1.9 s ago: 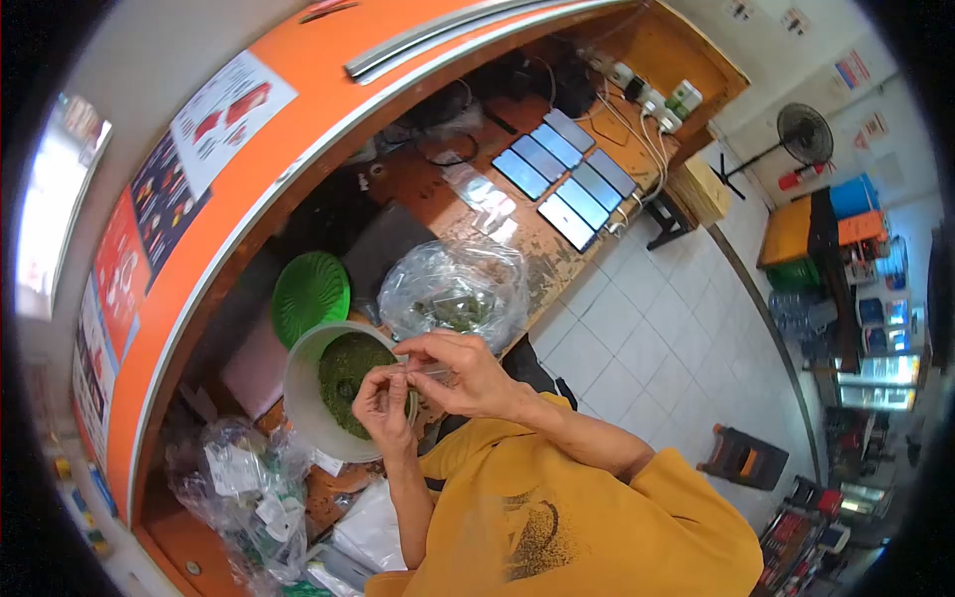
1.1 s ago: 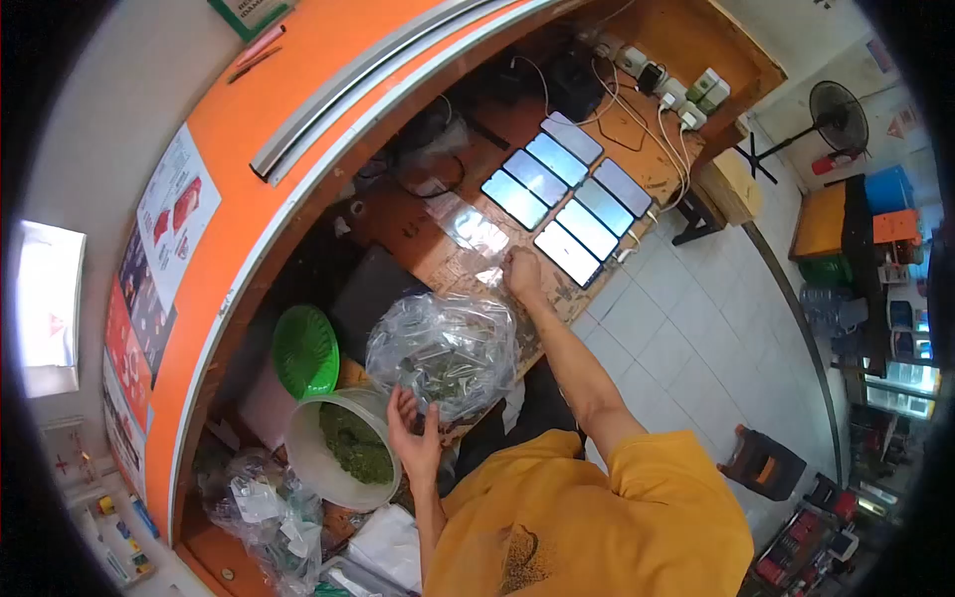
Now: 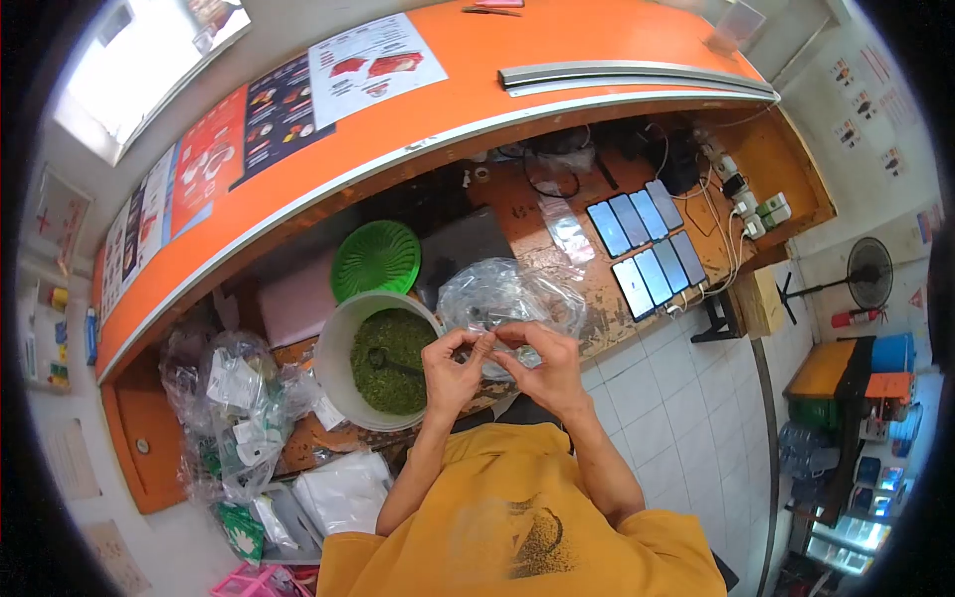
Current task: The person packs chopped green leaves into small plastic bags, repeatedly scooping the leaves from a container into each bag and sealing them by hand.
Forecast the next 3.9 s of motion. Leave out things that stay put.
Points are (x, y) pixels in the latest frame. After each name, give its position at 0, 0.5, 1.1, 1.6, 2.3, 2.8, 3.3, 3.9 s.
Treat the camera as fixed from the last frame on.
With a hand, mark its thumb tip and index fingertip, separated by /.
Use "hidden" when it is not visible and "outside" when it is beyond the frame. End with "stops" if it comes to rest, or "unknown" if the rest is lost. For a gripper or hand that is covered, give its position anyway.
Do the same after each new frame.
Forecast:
small clear zip bag: (491, 348) (460, 348) (440, 345) (412, 377) (346, 459) (372, 535) (390, 539) (339, 485)
left hand: (491, 336)/(486, 341) (465, 359)/(461, 364) (418, 351)/(393, 320) (410, 382)/(377, 336) (370, 461)/(337, 441) (383, 525)/(354, 528) (394, 531)/(371, 537) (357, 480)/(323, 472)
right hand: (498, 351)/(504, 330) (470, 350)/(472, 330) (449, 338)/(449, 339) (447, 383)/(429, 361) (409, 377)/(413, 365) (403, 345)/(384, 330) (396, 342)/(389, 330) (421, 368)/(414, 365)

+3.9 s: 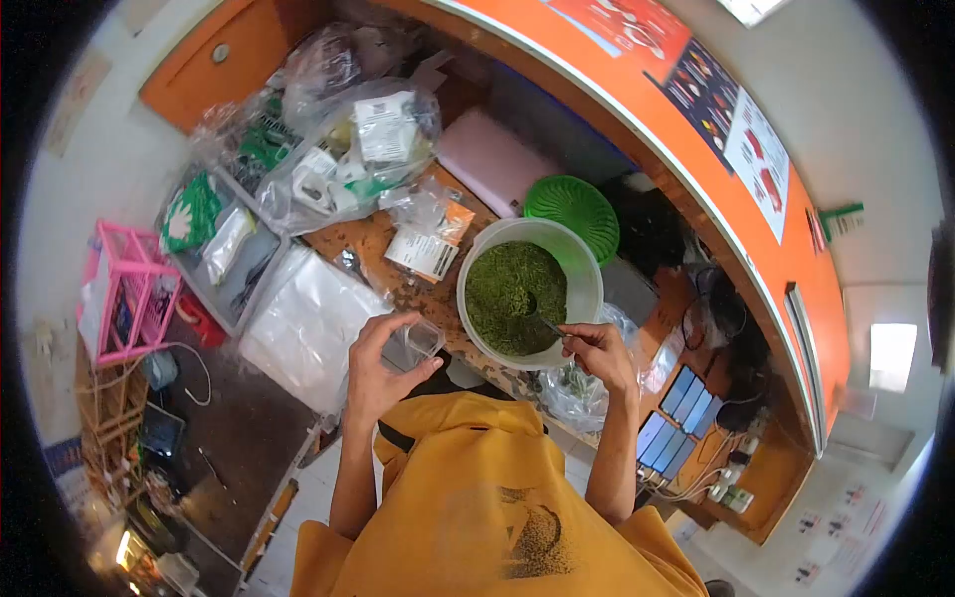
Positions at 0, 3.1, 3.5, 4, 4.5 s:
black spoon: (546, 321) hidden (532, 255) stops
small clear zip bag: (412, 345) hidden (599, 438) hidden hidden
left hand: (434, 360)/(414, 317) (662, 466)/(651, 452) (613, 420)/(610, 418) (609, 404)/(624, 369) (632, 399)/(633, 389)
right hand: (568, 345)/(558, 332) (636, 539)/(648, 539) (585, 517)/(597, 516) (651, 402)/(655, 400) (665, 395)/(663, 394)

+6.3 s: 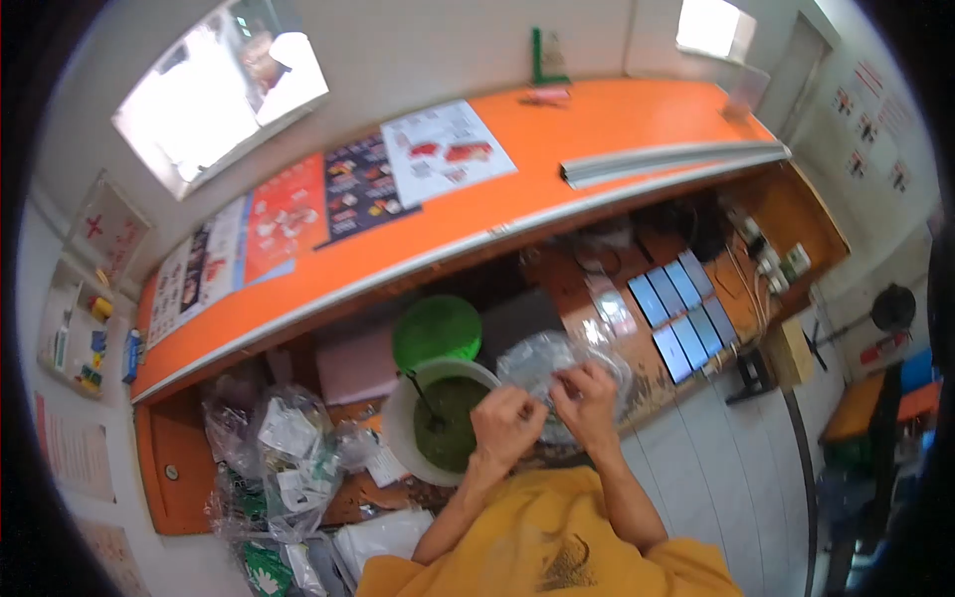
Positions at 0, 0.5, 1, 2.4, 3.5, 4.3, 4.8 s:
black spoon: (424, 400) (424, 400) (424, 400) (459, 457) hidden hidden (448, 426)
small clear zip bag: (545, 391) (539, 394) (492, 463) (393, 502) (441, 419) (499, 406) hidden
left hand: (537, 398)/(527, 408) (519, 390)/(506, 365) (506, 478)/(486, 437) (409, 503)/(377, 488) (457, 426)/(427, 407) (493, 401)/(494, 399) (568, 387)/(553, 362)
right hand: (557, 381)/(558, 369) (564, 382)/(570, 368) (511, 465)/(498, 451) (474, 450)/(473, 447) (457, 425)/(452, 410) (508, 404)/(509, 385) (641, 371)/(643, 366)

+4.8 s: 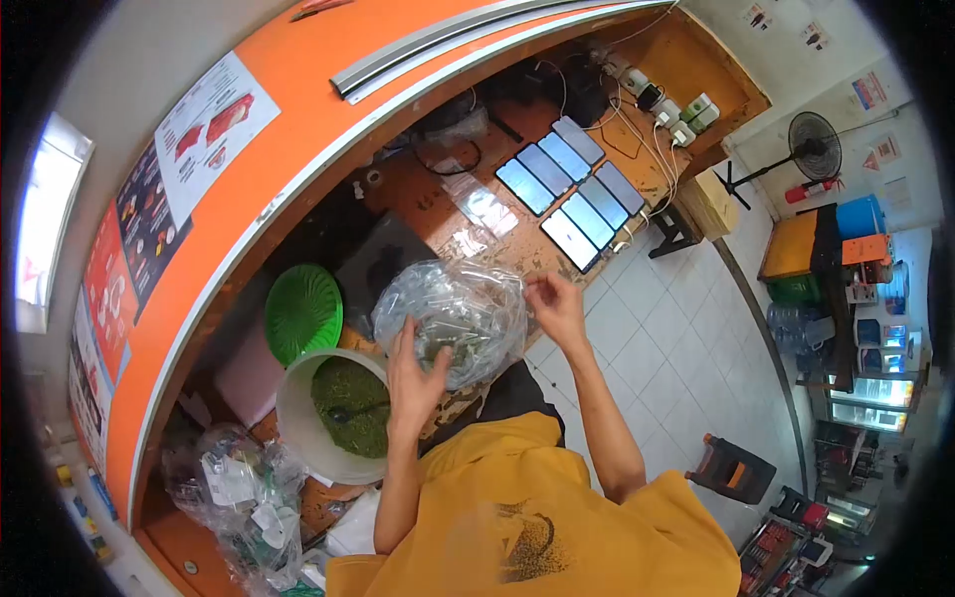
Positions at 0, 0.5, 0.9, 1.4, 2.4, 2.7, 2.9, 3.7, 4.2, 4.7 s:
black spoon: (358, 410) (358, 410) (358, 410) (358, 410) (358, 410) (358, 410) (358, 410) (352, 414) (349, 417) (357, 389)
small clear zip bag: hidden (477, 236) (426, 343) (382, 391) (388, 401) (379, 397) (373, 403) (368, 434) (365, 489) (335, 533)
left hand: (438, 348)/(412, 323) (410, 363)/(390, 343) (419, 357)/(422, 357) (400, 400)/(397, 402) (405, 415)/(405, 419) (381, 413)/(381, 423) (392, 420)/(388, 431) (342, 437)/(318, 423) (381, 494)/(347, 482) (352, 524)/(317, 523)
right hand: (529, 292)/(530, 284) (478, 245)/(480, 241) (438, 352)/(434, 339) (409, 404)/(393, 391) (409, 408)/(396, 392) (399, 400)/(388, 383) (396, 390)/(390, 382) (391, 432)/(377, 424) (360, 457)/(352, 450) (371, 414)/(366, 409)

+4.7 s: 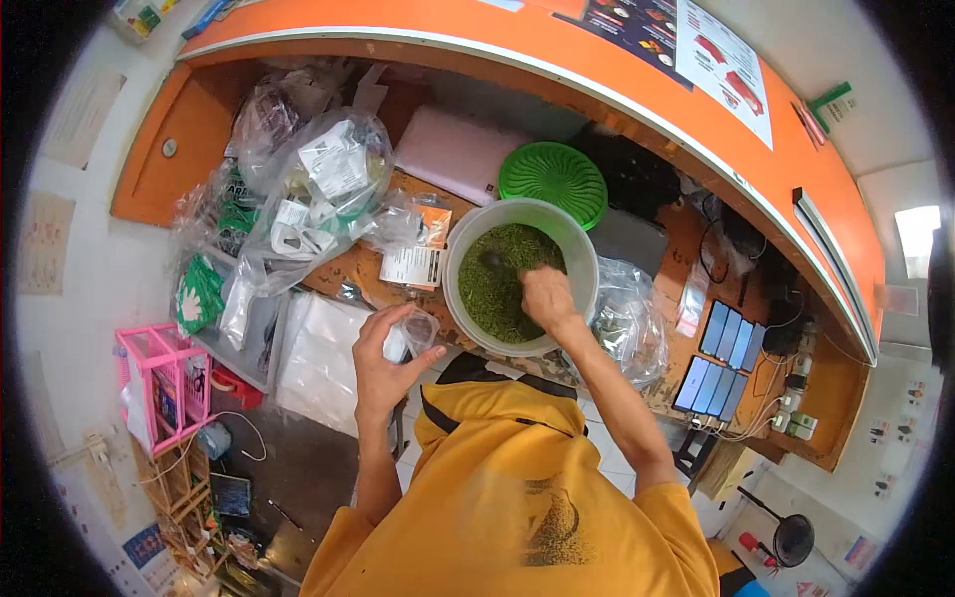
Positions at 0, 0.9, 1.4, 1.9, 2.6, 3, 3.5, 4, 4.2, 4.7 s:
black spoon: (504, 267) (550, 279) hidden hidden hidden (517, 287) stops
small clear zip bag: (412, 334) (530, 270) (527, 277) (573, 299) (647, 364) hidden hidden hidden hidden hidden
small clear zip bag: hidden hidden hidden hidden hidden hidden (680, 324) (687, 329) (672, 338) (630, 338)
left hand: (440, 350)/(412, 308) (544, 294)/(530, 239) (534, 294)/(520, 241) (557, 285)/(557, 282) (649, 330)/(641, 332) (646, 341)/(652, 318) (635, 336)/(634, 313) (676, 339)/(675, 337) (661, 337)/(653, 339) (633, 347)/(623, 343)
right hand: (528, 303)/(527, 295) (589, 328)/(590, 310) (542, 291)/(547, 278) (593, 315)/(598, 298) (664, 384)/(679, 372) (700, 355)/(706, 355) (694, 328)/(694, 326) (693, 346)/(701, 347) (675, 353)/(692, 357) (635, 348)/(640, 341)

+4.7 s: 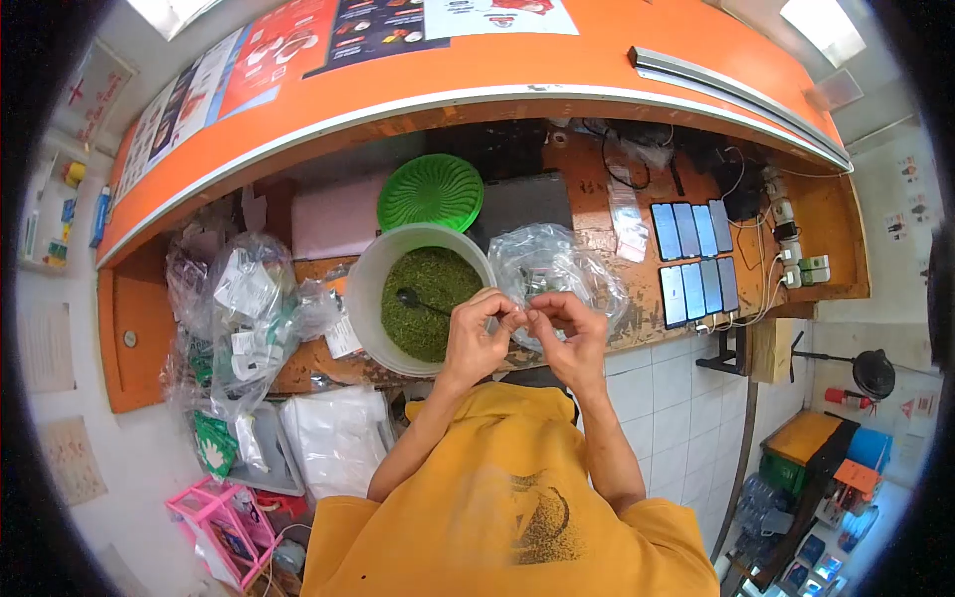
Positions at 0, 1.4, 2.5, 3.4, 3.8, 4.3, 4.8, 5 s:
black spoon: (424, 304) (424, 304) (440, 325) (449, 299) (446, 287) (452, 277) (457, 267) (457, 267)
small clear zip bag: (521, 306) (449, 368) (355, 343) (372, 321) (402, 299) (405, 293) (437, 294) (469, 294)
left hand: (527, 313)/(515, 314) (465, 386)/(453, 335) (376, 350)/(329, 316) (390, 326)/(344, 292) (424, 305)/(384, 266) (433, 311)/(369, 270) (423, 287)/(427, 285) (464, 289)/(465, 288)
right hand: (532, 313)/(534, 303) (466, 368)/(458, 354) (474, 324)/(466, 321) (484, 310)/(475, 303) (486, 312)/(477, 294) (424, 299)/(418, 289) (456, 295)/(454, 276) (483, 293)/(487, 269)

